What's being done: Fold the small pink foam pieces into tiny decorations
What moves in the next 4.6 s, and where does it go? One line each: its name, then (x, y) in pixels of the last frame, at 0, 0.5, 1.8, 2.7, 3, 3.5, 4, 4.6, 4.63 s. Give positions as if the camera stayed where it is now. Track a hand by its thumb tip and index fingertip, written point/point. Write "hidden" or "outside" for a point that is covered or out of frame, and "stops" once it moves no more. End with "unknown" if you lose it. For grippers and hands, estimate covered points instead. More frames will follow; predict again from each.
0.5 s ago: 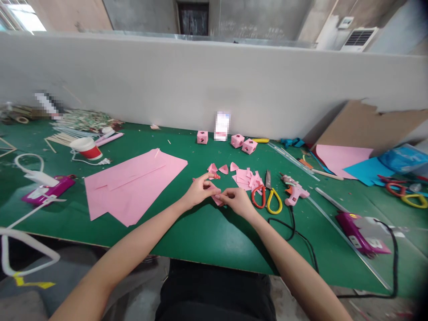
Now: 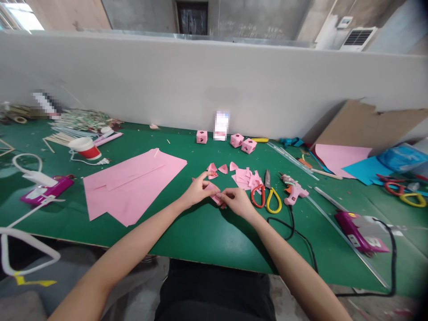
small pink foam square: (217, 196) (216, 194) (217, 182) (218, 186) (221, 186) (218, 186) (219, 188) stops
right hand: (216, 194)/(218, 202) (219, 192)/(220, 199) (223, 186)/(220, 194) (217, 189)/(218, 188) (223, 183)/(222, 187) (222, 186)/(224, 188) (223, 186)/(223, 184) stops

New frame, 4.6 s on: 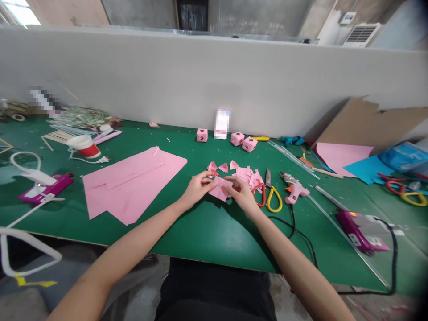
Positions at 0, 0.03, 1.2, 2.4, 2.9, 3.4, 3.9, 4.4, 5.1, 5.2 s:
right hand: (224, 186)/(224, 180) (223, 186)/(223, 180) (227, 181)/(225, 183) (228, 181)/(224, 181) (220, 191)/(219, 189) (222, 186)/(223, 188) (222, 185)/(224, 189) (221, 186)/(221, 186) (223, 186)/(226, 192) (223, 186)/(227, 191)

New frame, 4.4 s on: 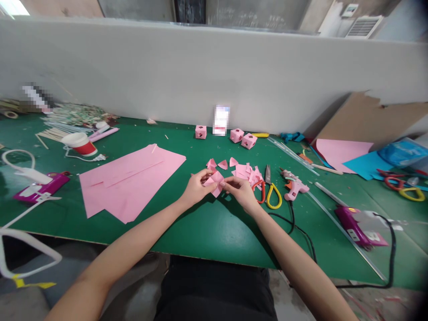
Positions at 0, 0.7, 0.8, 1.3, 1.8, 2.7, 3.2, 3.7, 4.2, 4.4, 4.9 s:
right hand: (220, 183)/(220, 183) (222, 184)/(225, 189) (223, 183)/(226, 189) (216, 188)/(220, 196) (218, 189)/(219, 194) (220, 183)/(216, 190) (220, 186)/(220, 187) (219, 186)/(220, 188) (219, 186)/(221, 193) (220, 184)/(222, 191) (221, 183)/(222, 189)

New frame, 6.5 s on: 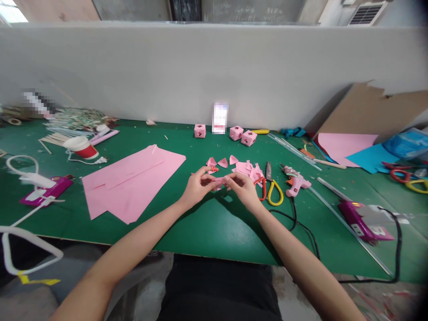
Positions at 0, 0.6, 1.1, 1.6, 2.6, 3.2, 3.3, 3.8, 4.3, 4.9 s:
small pink foam square: (221, 182) (218, 181) (217, 179) (226, 180) (223, 185) (219, 188) (217, 187) (217, 188) (216, 188) (216, 191)
right hand: (224, 178)/(223, 181) (223, 180)/(222, 181) (222, 183)/(222, 173) (223, 180)/(226, 181) (225, 182)/(223, 180) (227, 184)/(217, 180) (223, 185)/(215, 180) (219, 184)/(220, 182) (219, 184)/(220, 182) (219, 185)/(219, 186)

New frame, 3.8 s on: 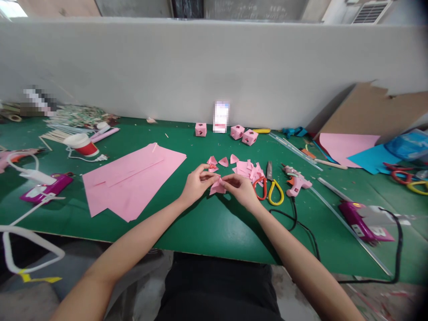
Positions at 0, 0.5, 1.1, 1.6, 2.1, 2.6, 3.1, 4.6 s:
right hand: (220, 183)/(221, 181) (220, 183)/(221, 181) (220, 184)/(220, 185) (222, 181)/(221, 183) (223, 180)/(223, 183) (222, 180)/(223, 183) (222, 181)/(222, 183) (224, 178)/(225, 192)

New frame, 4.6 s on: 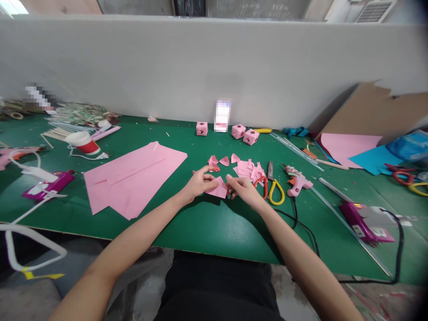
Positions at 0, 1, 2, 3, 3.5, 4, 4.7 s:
small pink foam square: (218, 188) (215, 193) (225, 188) (226, 189) stops
right hand: (225, 177)/(226, 191) (218, 188)/(221, 193) (224, 179)/(224, 185) stops

